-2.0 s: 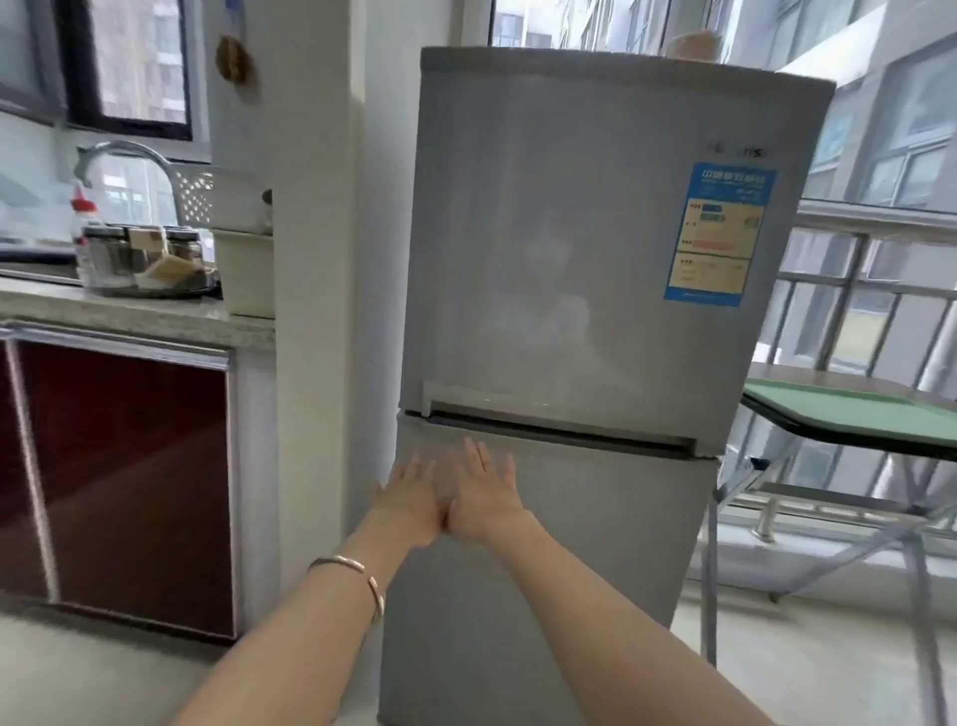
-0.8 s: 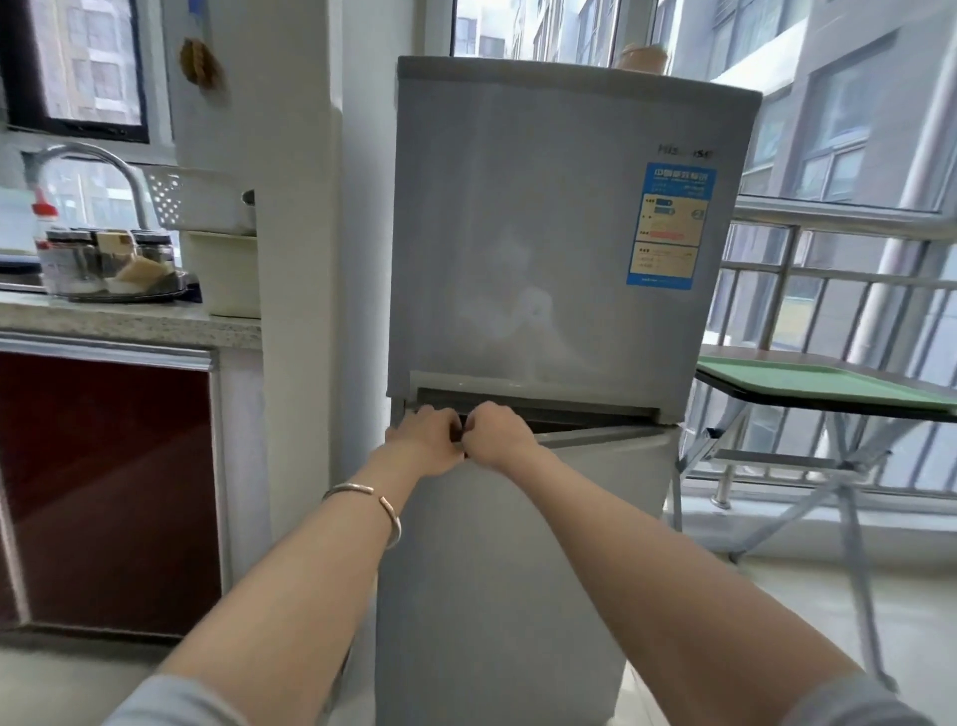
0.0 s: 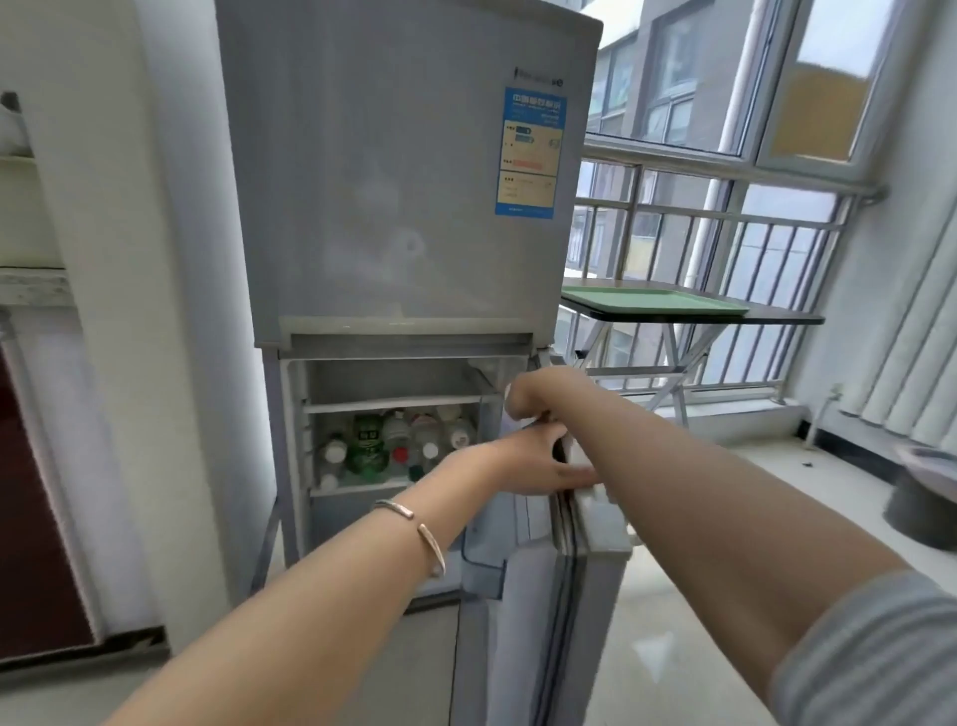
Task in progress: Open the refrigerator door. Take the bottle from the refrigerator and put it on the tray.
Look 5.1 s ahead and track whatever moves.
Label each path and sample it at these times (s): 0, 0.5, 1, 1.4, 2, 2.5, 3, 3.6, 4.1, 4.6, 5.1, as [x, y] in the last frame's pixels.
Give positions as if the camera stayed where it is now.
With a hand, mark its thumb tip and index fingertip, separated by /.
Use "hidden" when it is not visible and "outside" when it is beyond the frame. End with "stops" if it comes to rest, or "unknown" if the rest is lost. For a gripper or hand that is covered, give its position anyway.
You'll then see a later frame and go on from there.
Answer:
gray lower refrigerator door: [546, 599] [635, 559] [660, 514] stops
square bottle with yellow cartoon label: [456, 430] [456, 430] [456, 430] [456, 430] [452, 430] [459, 424] [465, 396] [597, 309] [627, 243] [595, 253] [586, 252]
right hand: [519, 410]/[530, 405] [584, 415]/[584, 373] [524, 370]/[518, 357] [458, 444]/[457, 444] [444, 444]/[458, 435] [456, 438]/[460, 417] [484, 380]/[469, 351] [602, 250]/[595, 229] [625, 265]/[619, 272] [599, 272]/[601, 279] [583, 282]/[589, 282]

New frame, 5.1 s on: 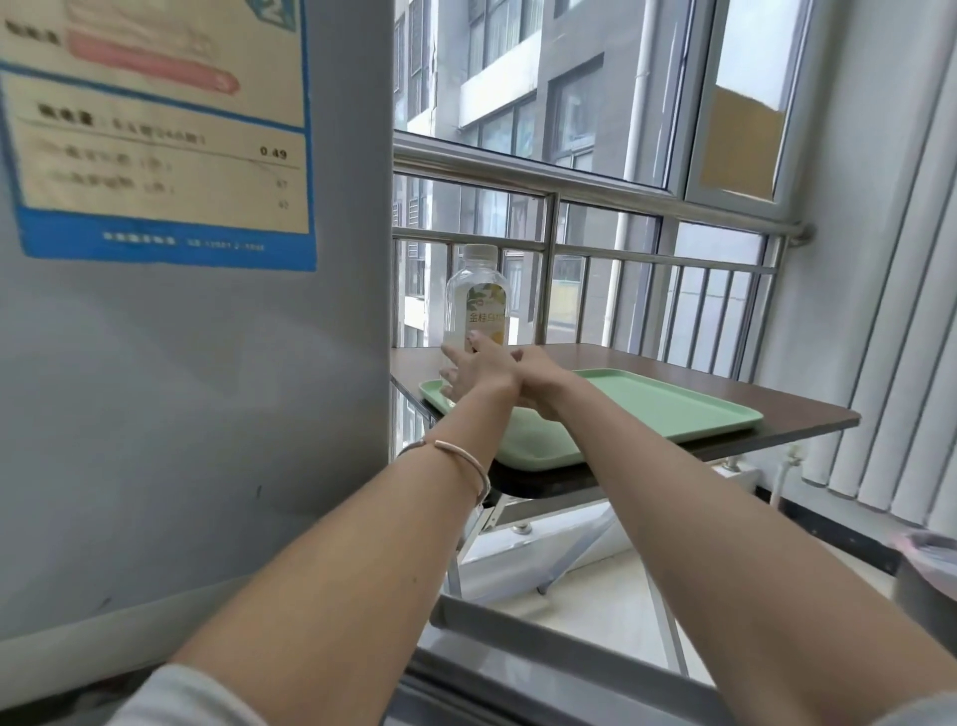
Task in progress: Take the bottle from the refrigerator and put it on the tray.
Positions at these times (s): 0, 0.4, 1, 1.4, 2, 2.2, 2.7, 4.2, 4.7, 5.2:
white-capped water bottle with red and white label: outside outside outside outside outside outside outside [559, 284] [547, 299] [536, 313]
left hand: [470, 335]/[442, 351] [487, 327]/[490, 345] [160, 647]/[219, 676] outside outside/[141, 715] outside/[139, 725] outside [565, 328]/[545, 327] unknown
right hand: [476, 377]/[488, 372] [501, 341]/[510, 365] [221, 722]/outside outside outside outside outside/[76, 703] [560, 342]/[581, 330] unknown

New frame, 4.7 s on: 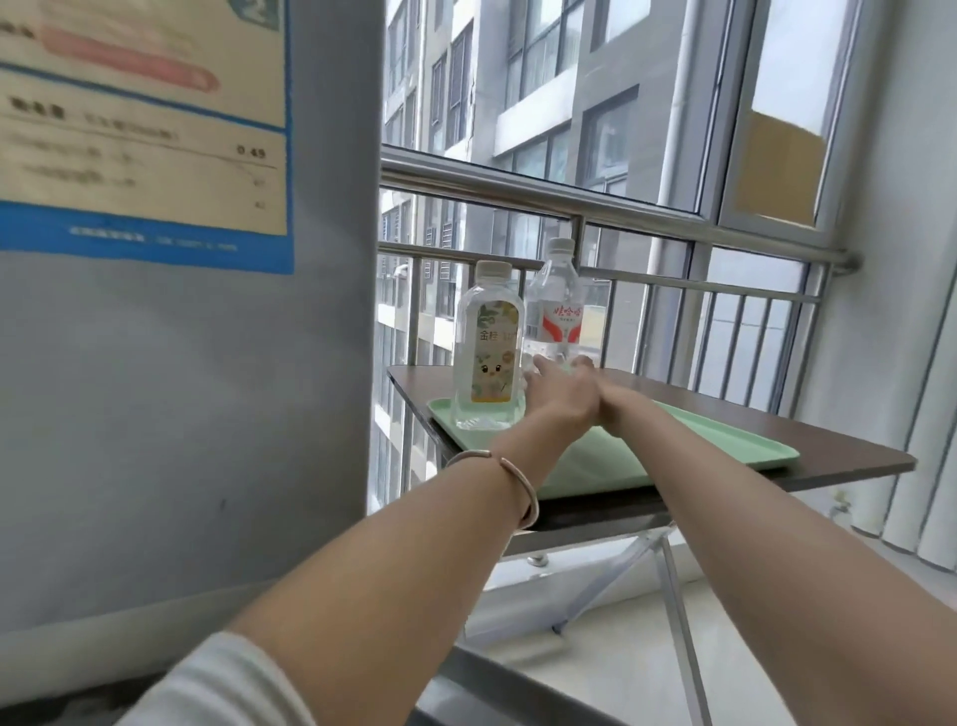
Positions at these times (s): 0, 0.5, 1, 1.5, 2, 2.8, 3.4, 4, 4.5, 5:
white-capped water bottle with red and white label: [561, 319] [549, 334] stops
red-capped water bottle: outside outside outside outside outside outside [245, 699] [667, 328] [601, 333] [597, 335]

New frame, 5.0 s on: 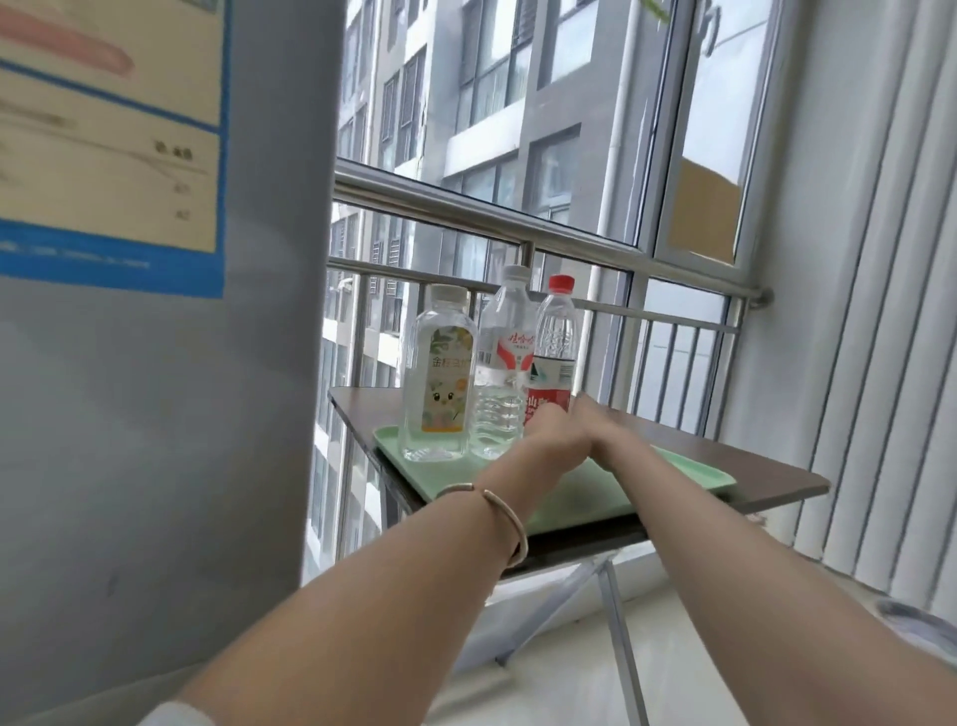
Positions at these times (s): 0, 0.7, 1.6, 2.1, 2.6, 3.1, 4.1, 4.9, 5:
clear white-capped bottle with green neck tag: hidden hidden outside outside outside hidden [466, 382] stops
left hand: [582, 428]/[577, 430] outside outside outside unknown
right hand: [564, 410]/[555, 424] [254, 642]/[223, 716] outside outside outside unknown

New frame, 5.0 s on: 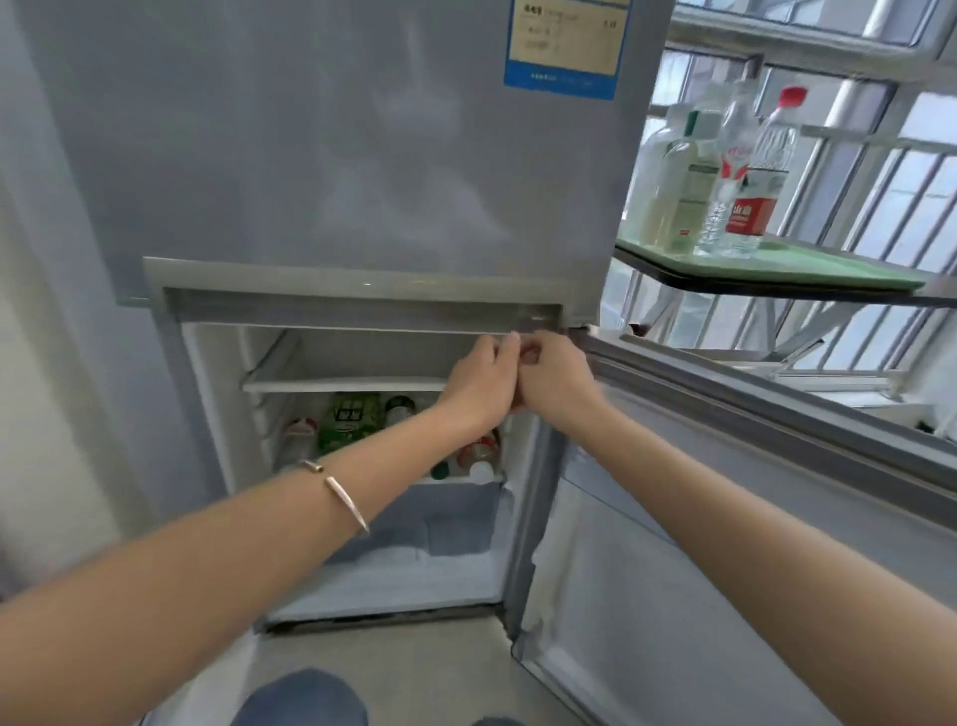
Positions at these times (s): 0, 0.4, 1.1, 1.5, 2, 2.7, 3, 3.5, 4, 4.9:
large tea bottle with red and green label: [478, 452] [478, 452] [472, 438] [466, 441] [489, 459] [797, 124] [820, 97] [755, 167] [752, 161] [751, 172]
left hand: [517, 327]/[515, 353] [424, 435]/[425, 466] [454, 460]/[458, 428] [480, 447]/[476, 437] [524, 439]/[505, 401] outside/[881, 37] [836, 124]/[769, 128] [755, 210]/[746, 233] [736, 204]/[733, 228] [430, 393]/[425, 416]
right hand: [512, 360]/[502, 364] [450, 456]/[464, 456] [476, 466]/[488, 440] [475, 451]/[472, 416] [491, 362]/[504, 319] [748, 228]/[794, 194] [741, 175]/[793, 164] [739, 208]/[743, 221] [750, 206]/[790, 197] [447, 413]/[449, 418]

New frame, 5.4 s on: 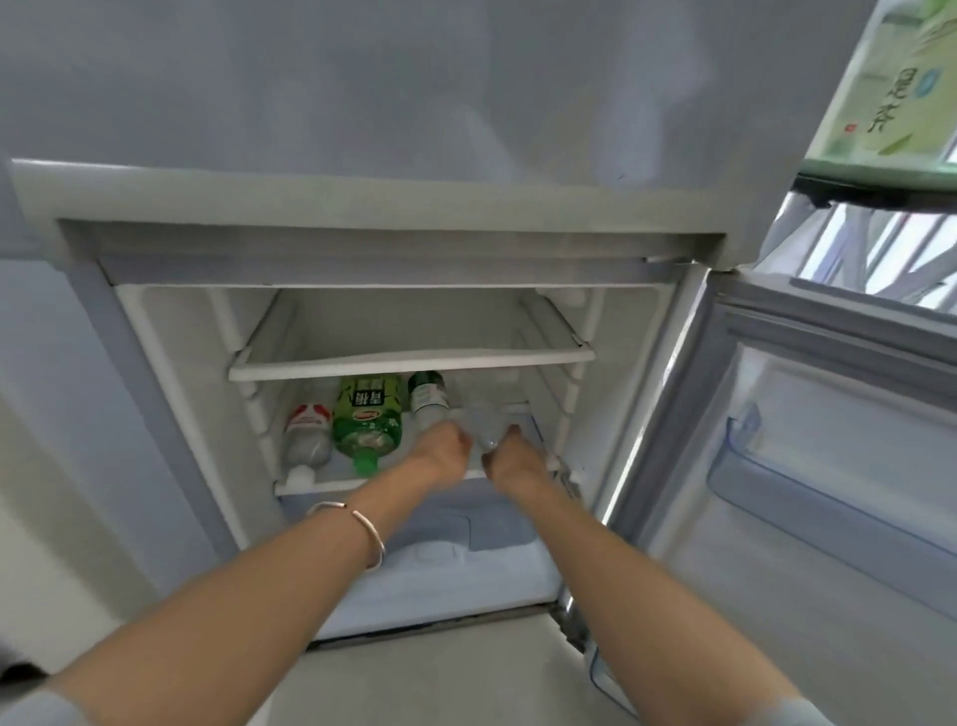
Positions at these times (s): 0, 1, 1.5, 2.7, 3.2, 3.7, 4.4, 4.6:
unlabeled green-capped water bottle: [484, 427] [604, 398] outside outside outside hidden hidden hidden
green-capped water bottle with dark green and white label: [429, 404] [429, 404] [429, 404] [429, 404] [429, 404] [429, 404] [456, 427] [477, 421]
left hand: [461, 440]/[459, 452] [643, 371]/[584, 320] outside outside outside/[933, 85] [417, 451]/[420, 423] [460, 467]/[459, 384] [495, 448]/[486, 389]
right hand: [486, 460]/[508, 441] [615, 290]/[608, 221] outside outside [909, 149]/[872, 142] [443, 465]/[443, 453] [481, 444]/[478, 423] [487, 424]/[478, 388]

